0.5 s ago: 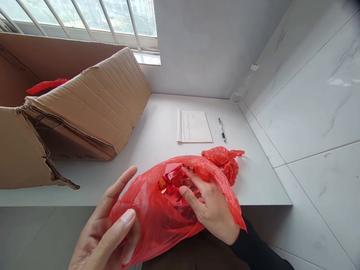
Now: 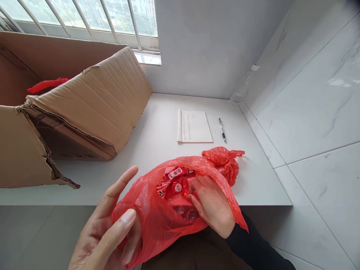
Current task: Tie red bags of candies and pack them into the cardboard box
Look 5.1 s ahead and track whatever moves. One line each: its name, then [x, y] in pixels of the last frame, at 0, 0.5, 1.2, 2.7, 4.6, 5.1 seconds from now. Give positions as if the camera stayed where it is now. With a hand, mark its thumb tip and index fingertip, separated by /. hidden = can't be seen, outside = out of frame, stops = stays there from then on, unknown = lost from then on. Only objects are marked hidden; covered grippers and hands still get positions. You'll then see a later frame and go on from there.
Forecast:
right hand: [195, 195]/[191, 193] [184, 190]/[179, 184] [184, 179]/[180, 171] [185, 183]/[186, 175] unknown

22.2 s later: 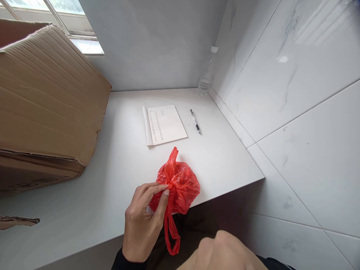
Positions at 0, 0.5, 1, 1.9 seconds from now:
left hand: [166, 194]/[169, 188] [166, 194]/[169, 188] [166, 194]/[168, 190] [143, 188]/[139, 176]

